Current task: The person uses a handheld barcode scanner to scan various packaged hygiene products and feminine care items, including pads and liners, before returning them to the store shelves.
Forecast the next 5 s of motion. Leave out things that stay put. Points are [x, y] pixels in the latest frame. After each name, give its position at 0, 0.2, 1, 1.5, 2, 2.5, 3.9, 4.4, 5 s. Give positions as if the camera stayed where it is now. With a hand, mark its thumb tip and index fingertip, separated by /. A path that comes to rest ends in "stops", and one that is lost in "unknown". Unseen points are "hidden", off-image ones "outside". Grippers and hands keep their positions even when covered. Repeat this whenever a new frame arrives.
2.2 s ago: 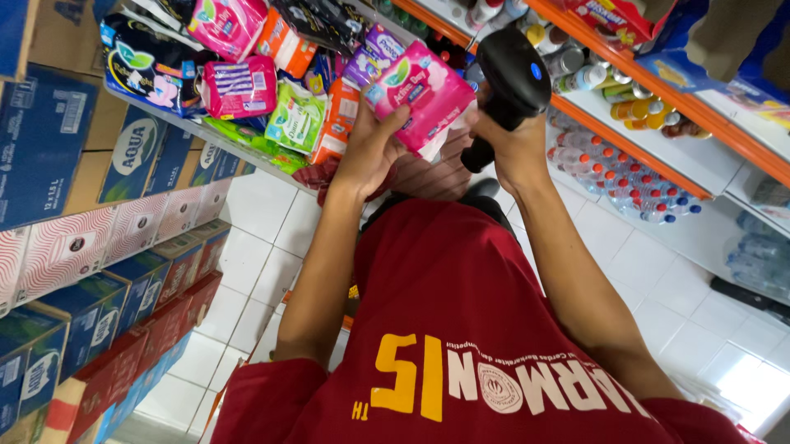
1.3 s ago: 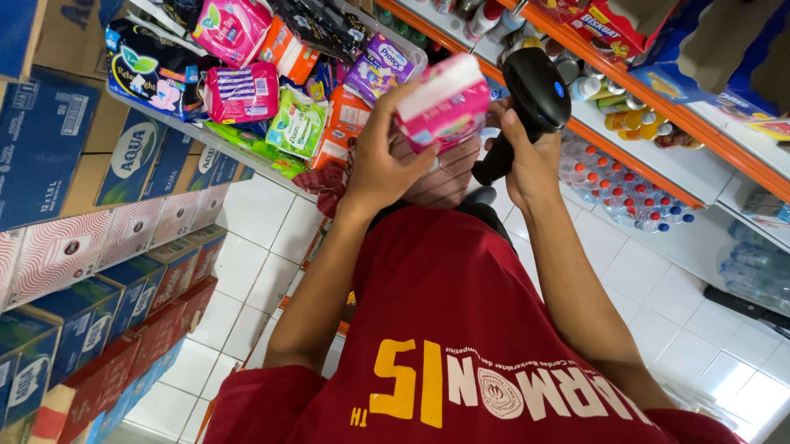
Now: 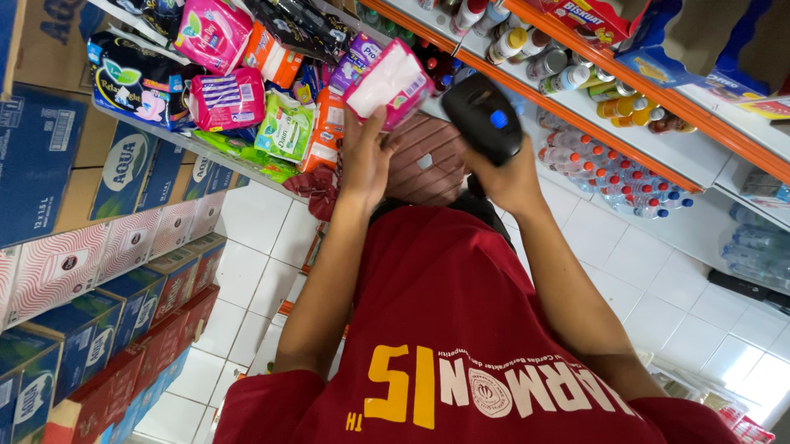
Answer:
black handheld barcode scanner: [484, 118] [458, 142] [484, 121] [627, 94] outside hidden outside [390, 161] [372, 155]
pink Active Day pad pack: [390, 85] [385, 81] [400, 105] [545, 118] outside hidden hidden hidden hidden
pink Active Day maxi pad pack: [214, 33] [214, 33] [214, 33] [214, 33] [214, 33] [214, 33] [214, 33] [214, 33] [175, 69]
left hand: [379, 111]/[366, 85] [379, 112]/[361, 87] [399, 132]/[371, 94] [505, 145]/[464, 64] [761, 49]/outside unknown
right hand: [460, 151]/[462, 131] [445, 170]/[451, 137] [458, 153]/[467, 132] [553, 133]/[601, 69] [752, 115]/outside unknown

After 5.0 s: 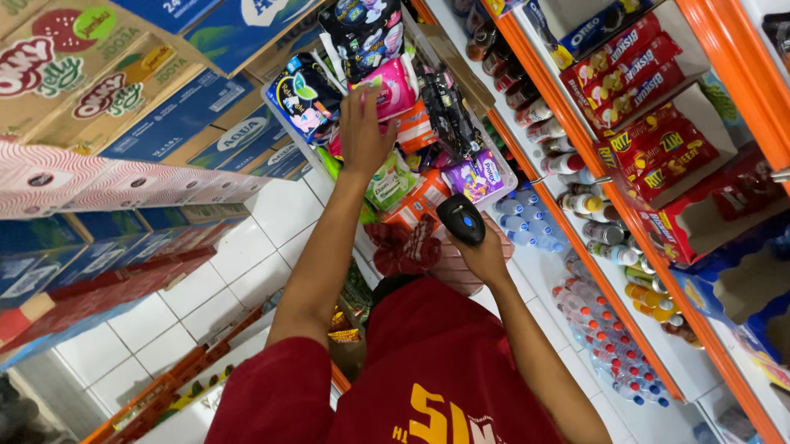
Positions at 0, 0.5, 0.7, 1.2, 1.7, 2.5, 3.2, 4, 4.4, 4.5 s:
black handheld barcode scanner: [460, 220] [462, 222] [463, 222] [509, 196] [584, 228] [618, 259] [615, 267] [561, 276] [575, 281] [599, 288]
pink Active Day maxi pad pack: [390, 89] [398, 90] [387, 90] [471, 163] [522, 200] [583, 231] [571, 245] [570, 216] [579, 225] [589, 232]
left hand: [394, 122]/[381, 89] [395, 118]/[382, 64] [383, 126]/[349, 78] [404, 181]/[419, 136] [482, 191]/[486, 169] [546, 241]/[527, 180] [535, 253]/[519, 198] [540, 238]/[532, 189] [547, 255]/[538, 195] [554, 263]/[544, 198]
right hand: [449, 236]/[455, 221] [448, 235]/[453, 224] [451, 237]/[455, 229] [496, 200]/[483, 187] [547, 233]/[568, 211] [576, 268]/[594, 248] [570, 266]/[586, 260] [541, 289]/[553, 275] [551, 290]/[561, 278] [568, 289]/[576, 276]

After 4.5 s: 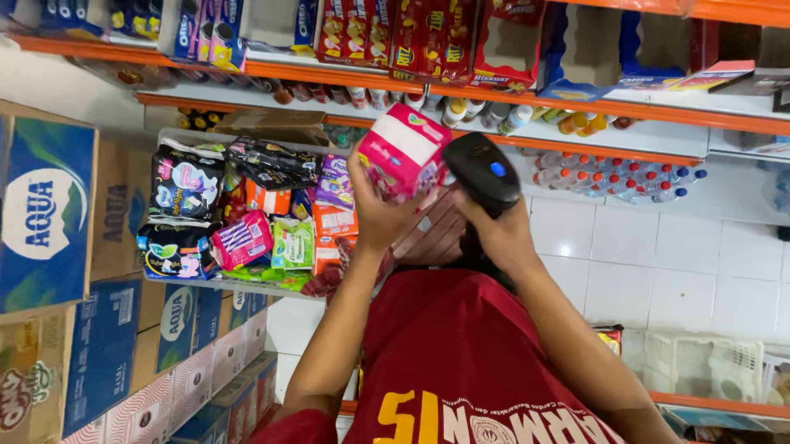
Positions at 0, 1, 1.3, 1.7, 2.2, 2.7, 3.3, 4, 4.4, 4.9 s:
black handheld barcode scanner: [481, 173] outside outside outside outside outside hidden hidden hidden outside
pink Active Day maxi pad pack: [404, 152] outside outside outside hidden hidden hidden hidden hidden hidden
left hand: [429, 185]/[376, 138] [631, 90]/outside [720, 30]/outside outside outside unknown
right hand: [454, 198]/[457, 177] outside outside outside outside outside unknown

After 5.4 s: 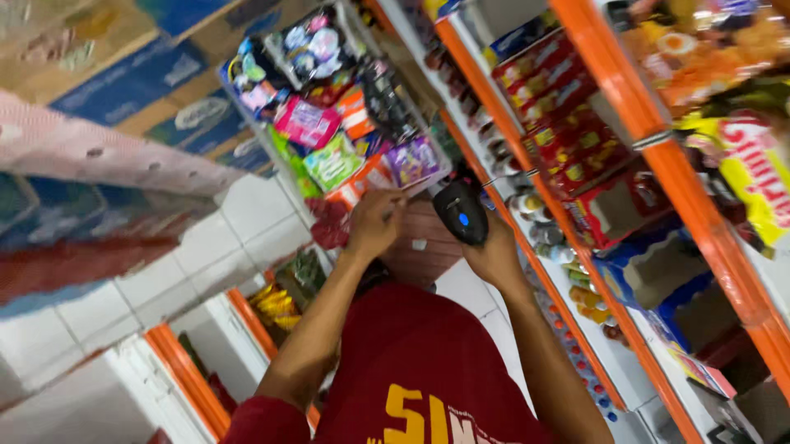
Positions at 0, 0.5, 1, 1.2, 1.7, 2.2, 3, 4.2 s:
black handheld barcode scanner: [460, 212] [414, 204] [431, 187] [439, 182] [481, 196] [526, 278] [623, 319] [654, 399]
purple Protex pad pack: [412, 162] [412, 162] [389, 137] [388, 152] [424, 171] [494, 192] [569, 300] [727, 355]
left hand: [403, 203]/[403, 199] [372, 168]/[363, 155] [382, 147]/[366, 121] [374, 160]/[368, 130] [418, 197]/[417, 152] [487, 222]/[474, 165] [562, 278]/[564, 265] [683, 318]/[686, 299]
right hand: [461, 235]/[465, 211] [393, 222]/[401, 218] [407, 187]/[422, 175] [416, 179]/[430, 169] [449, 194]/[459, 190] [495, 280]/[510, 259] [572, 330]/[610, 299] [627, 393]/[634, 393]

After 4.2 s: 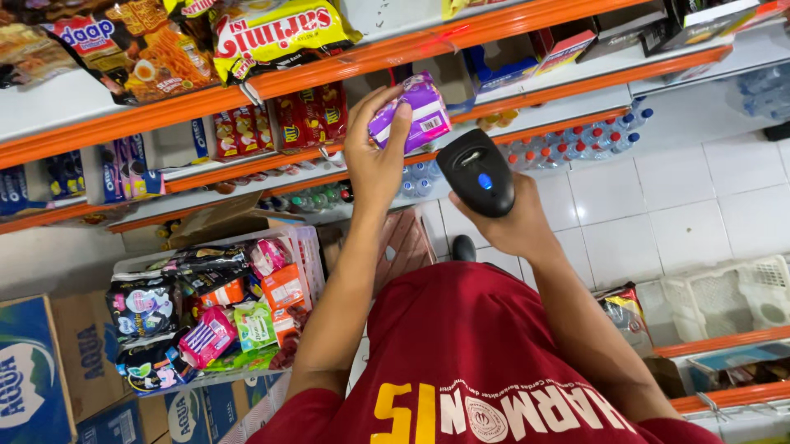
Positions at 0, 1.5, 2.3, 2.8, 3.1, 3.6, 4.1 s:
black handheld barcode scanner: [476, 173] outside hidden hidden hidden hidden [327, 71]
purple Protex pad pack: [411, 115] outside hidden outside outside stops
left hand: [403, 108]/[395, 90] [496, 57]/outside unknown
right hand: [455, 197]/[465, 186] [528, 66]/outside unknown

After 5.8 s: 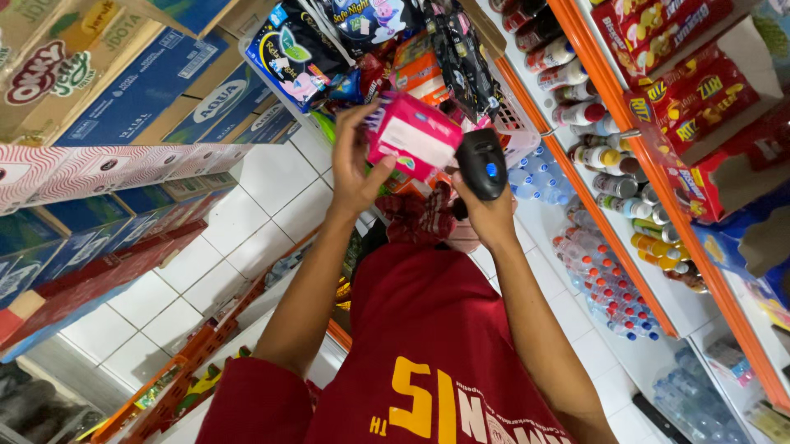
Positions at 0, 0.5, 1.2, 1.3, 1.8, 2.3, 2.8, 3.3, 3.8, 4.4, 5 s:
black handheld barcode scanner: [481, 165] [552, 179] [544, 154] [555, 155] [564, 163] [557, 170] [567, 178] [532, 177] [540, 181] [483, 203] [624, 183]
pink Active Day maxi pad pack: [415, 137] [474, 132] [493, 156] [497, 158] [529, 148] [526, 159] [462, 154] [481, 162] [481, 168] [481, 148] [638, 177]
left hand: [396, 154]/[373, 105] [422, 125]/[441, 115] [425, 133]/[439, 122] [434, 137]/[447, 120] [471, 184]/[469, 105] [479, 200]/[465, 115] [416, 152]/[437, 137] [432, 157]/[445, 136] [447, 178]/[441, 114] [452, 174]/[430, 104] [534, 211]/[562, 128]
right hand: [454, 183]/[462, 171] [510, 173]/[535, 149] [507, 162]/[524, 154] [511, 163]/[529, 151] [526, 177]/[551, 143] [526, 186]/[546, 150] [534, 196]/[533, 168] [492, 198]/[512, 171] [498, 196]/[508, 192] [456, 227]/[468, 211] [577, 193]/[611, 161]

